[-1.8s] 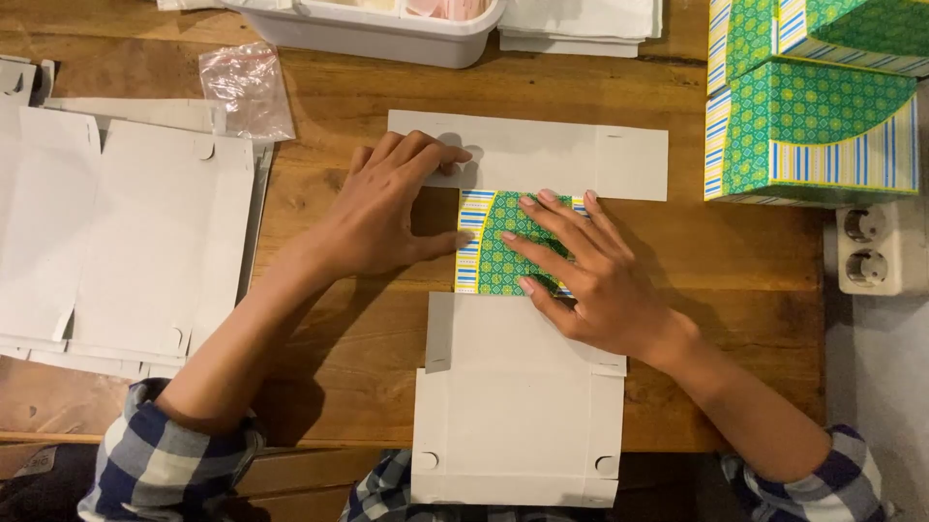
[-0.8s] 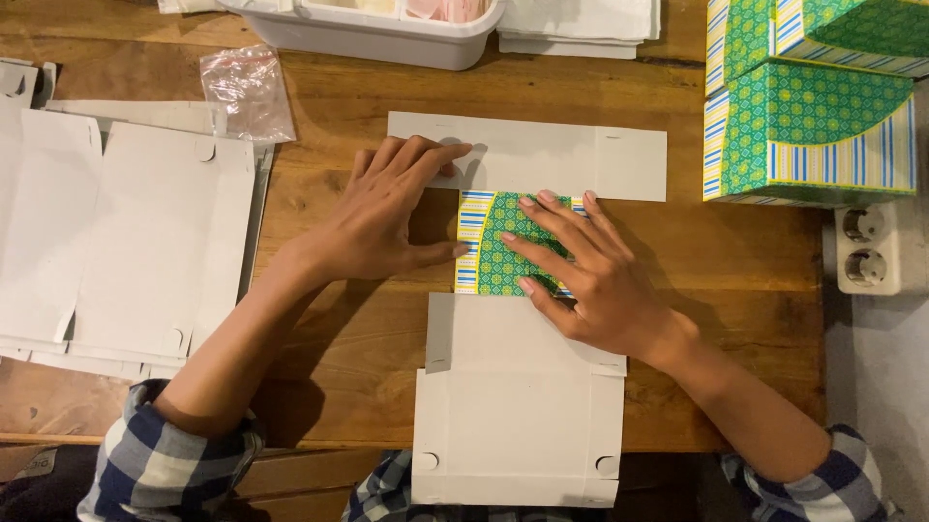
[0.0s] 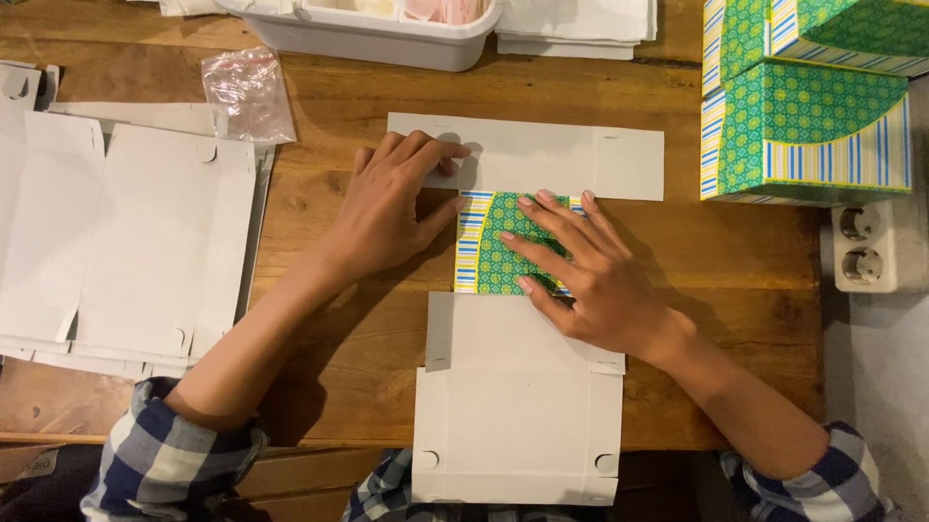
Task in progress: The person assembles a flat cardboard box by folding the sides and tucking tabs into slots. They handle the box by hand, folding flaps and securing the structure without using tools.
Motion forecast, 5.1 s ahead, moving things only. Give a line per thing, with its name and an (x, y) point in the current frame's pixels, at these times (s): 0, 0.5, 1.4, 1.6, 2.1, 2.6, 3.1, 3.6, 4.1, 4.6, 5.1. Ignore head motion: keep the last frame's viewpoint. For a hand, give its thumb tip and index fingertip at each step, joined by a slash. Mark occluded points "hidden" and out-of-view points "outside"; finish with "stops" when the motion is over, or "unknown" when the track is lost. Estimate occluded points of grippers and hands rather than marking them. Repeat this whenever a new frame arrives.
green patterned flat cardboard box: (523, 296) (522, 298) (521, 300) (520, 299) (520, 318) (648, 406) (524, 296) (526, 283) (539, 279) (528, 280) (532, 280)
left hand: (454, 209)/(461, 155) (456, 255)/(461, 170) (450, 292)/(469, 190) (447, 281)/(460, 185) (472, 284)/(445, 122) (424, 272)/(457, 160) (484, 234)/(479, 234) (412, 214)/(369, 242) (498, 258)/(486, 215) (527, 282)/(517, 194) (541, 332)/(556, 230)
right hand: (521, 280)/(502, 242) (521, 280)/(500, 242) (543, 263)/(537, 204) (565, 227)/(565, 186) (509, 274)/(512, 278) outside/(897, 270) (641, 206)/(629, 206) (652, 242)/(655, 268) (584, 301)/(584, 243) (552, 310)/(564, 248) (559, 300)/(568, 238)

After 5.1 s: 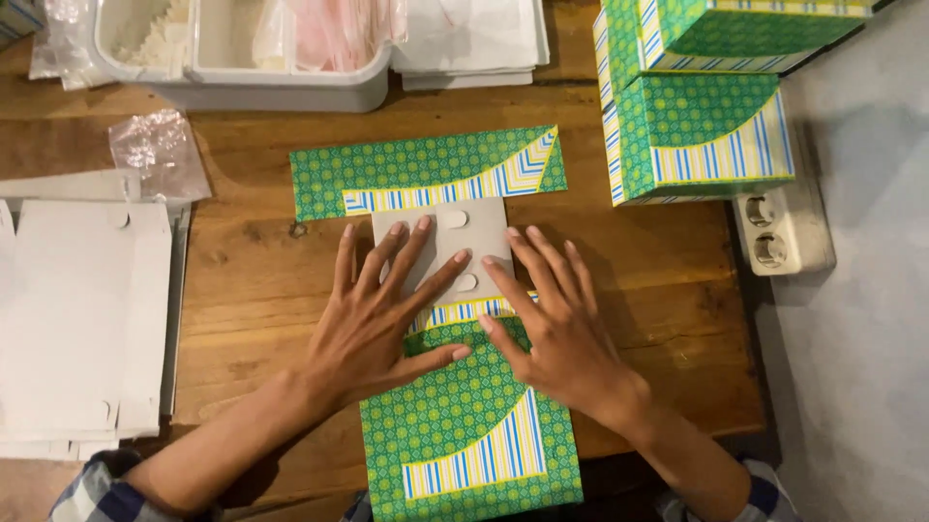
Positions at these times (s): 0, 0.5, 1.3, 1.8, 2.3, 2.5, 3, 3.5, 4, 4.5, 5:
left hand: (469, 354)/(467, 254) (469, 361)/(467, 255) (468, 361)/(468, 256) (469, 363)/(466, 254) (469, 363)/(467, 254) (469, 362)/(467, 255) (469, 364)/(466, 255) (468, 363)/(466, 256) (465, 364)/(465, 258) (378, 268)/(398, 224) (389, 304)/(373, 182)
right hand: (483, 320)/(485, 260) (479, 337)/(501, 255) (473, 260)/(494, 184) (497, 350)/(509, 271) (487, 317)/(497, 242) (487, 292)/(495, 220) (478, 277)/(497, 201) (490, 354)/(507, 274) (482, 288)/(493, 216) (415, 275)/(411, 197) (414, 280)/(407, 206)

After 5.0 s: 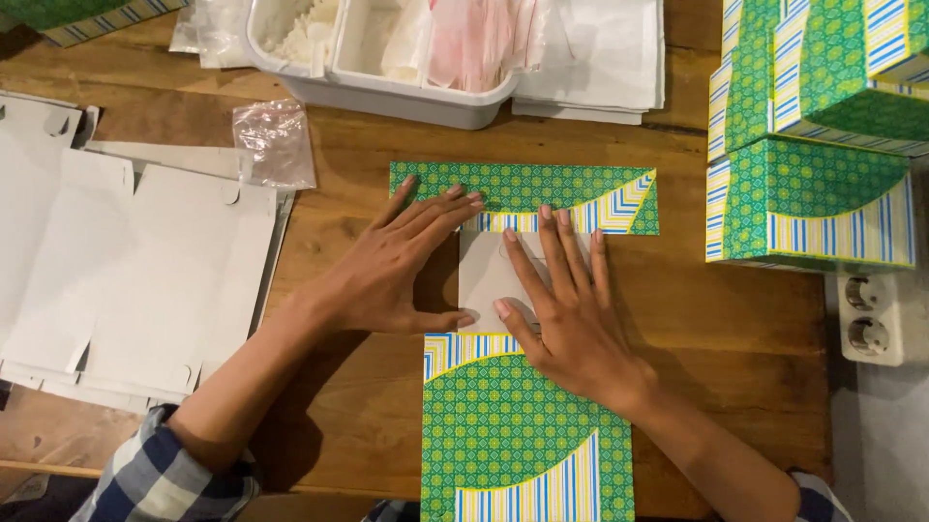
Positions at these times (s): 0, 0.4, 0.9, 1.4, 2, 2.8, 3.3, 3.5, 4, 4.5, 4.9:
left hand: (472, 325)/(481, 204) (475, 299)/(481, 200) (470, 273)/(483, 201) (469, 268)/(477, 200) (467, 334)/(481, 204) (462, 246)/(480, 206) (464, 273)/(479, 203) (469, 304)/(482, 210) (468, 331)/(485, 219) (464, 241)/(481, 217) (467, 276)/(481, 211)

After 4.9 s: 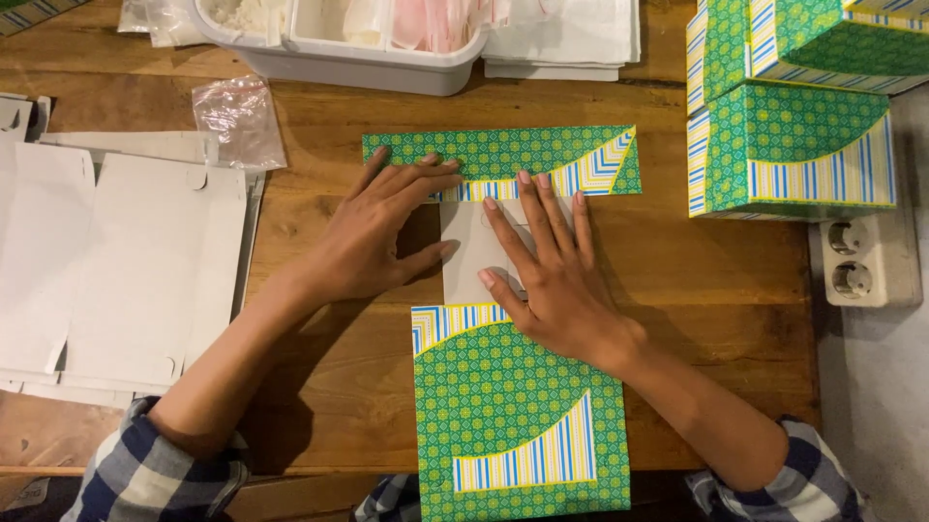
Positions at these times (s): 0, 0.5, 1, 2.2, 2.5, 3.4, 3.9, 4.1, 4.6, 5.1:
green patterned flat cardboard box: (511, 306) (512, 307) (512, 309) (594, 289) (613, 359) (539, 334) (501, 396) (500, 402) (496, 367) (503, 329)
left hand: (450, 246)/(459, 177) (451, 308)/(461, 183) (449, 333)/(455, 183) (324, 265)/(268, 235) (175, 504)/(185, 479) (509, 428)/(542, 412) (554, 521)/(568, 514) outside/(594, 477) (565, 459)/(593, 315) (589, 423)/(607, 285)
right hand: (484, 275)/(486, 200) (483, 274)/(485, 199) (553, 267)/(551, 168) (881, 207)/(907, 210) (914, 185)/outside (616, 420)/(618, 357) (660, 305)/(620, 281) (602, 265)/(562, 245) (615, 325)/(639, 269) (663, 421)/(687, 375)

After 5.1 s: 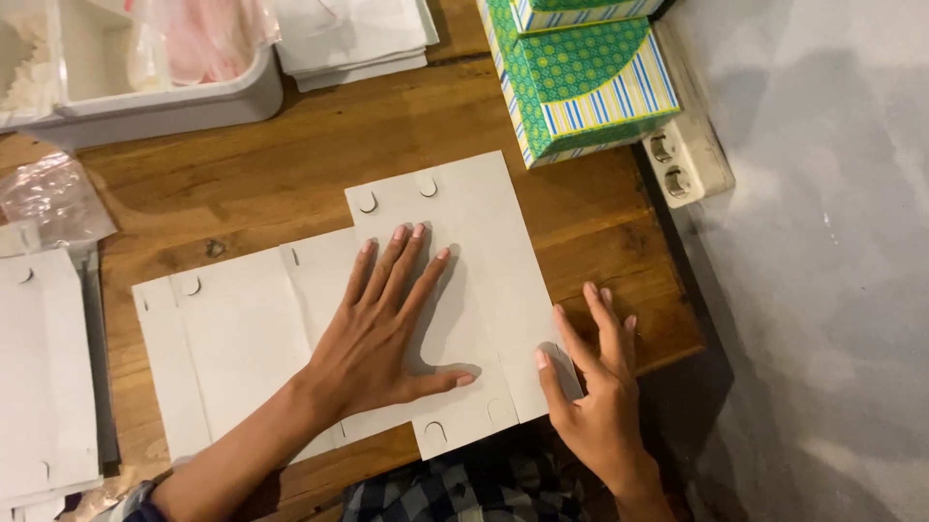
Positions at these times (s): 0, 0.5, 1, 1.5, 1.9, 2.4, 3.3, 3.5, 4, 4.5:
green patterned flat cardboard box: (370, 322) (370, 324) (371, 326) (373, 335) (367, 339) (363, 342) (364, 334) (344, 334) (331, 341) (336, 343)
left hand: (474, 381)/(446, 251) (474, 381)/(446, 254) (468, 372)/(460, 267) (494, 422)/(503, 398) (500, 448)/(497, 414) (481, 443)/(485, 425) (464, 386)/(417, 248) (457, 392)/(415, 246) (434, 434)/(399, 235) (437, 432)/(413, 256)
right hand: (543, 357)/(551, 309) (538, 348)/(548, 313) (546, 391)/(560, 340) (548, 400)/(564, 352) (546, 393)/(561, 345) (565, 339)/(558, 288) (515, 255)/(492, 206) (489, 279)/(461, 220) (409, 353)/(406, 278) (421, 393)/(420, 319)

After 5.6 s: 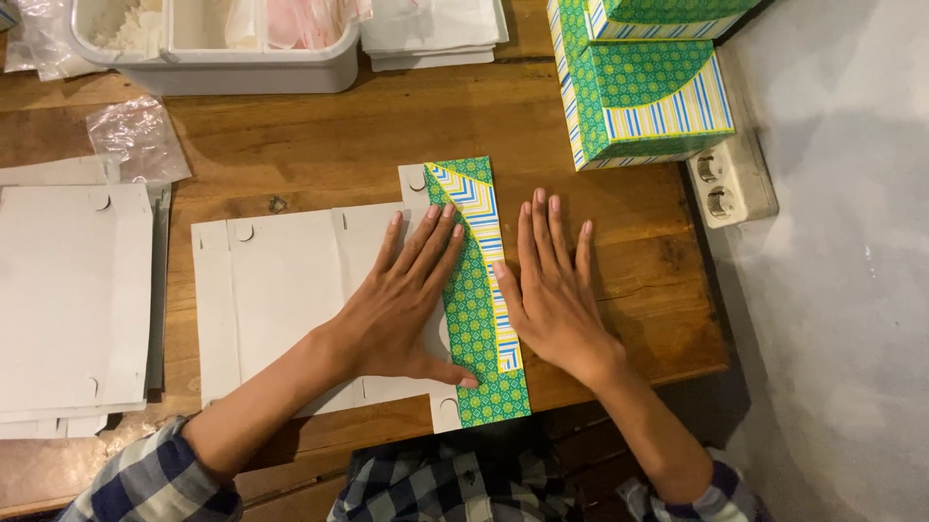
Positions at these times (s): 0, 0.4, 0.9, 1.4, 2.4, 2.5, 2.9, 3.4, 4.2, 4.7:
left hand: (478, 393)/(463, 230) (478, 395)/(463, 231) (477, 394)/(460, 230) (478, 393)/(463, 231) (477, 394)/(462, 232) (477, 393)/(462, 231) (476, 395)/(461, 231) (476, 395)/(461, 231) (476, 395)/(461, 231) (476, 388)/(440, 216)
right hand: (496, 267)/(524, 202) (488, 210)/(509, 146) (496, 277)/(519, 214) (509, 337)/(532, 273) (494, 218)/(513, 158) (493, 219)/(513, 160) (499, 279)/(518, 216) (507, 338)/(531, 272) (494, 242)/(522, 176) (444, 281)/(480, 206)

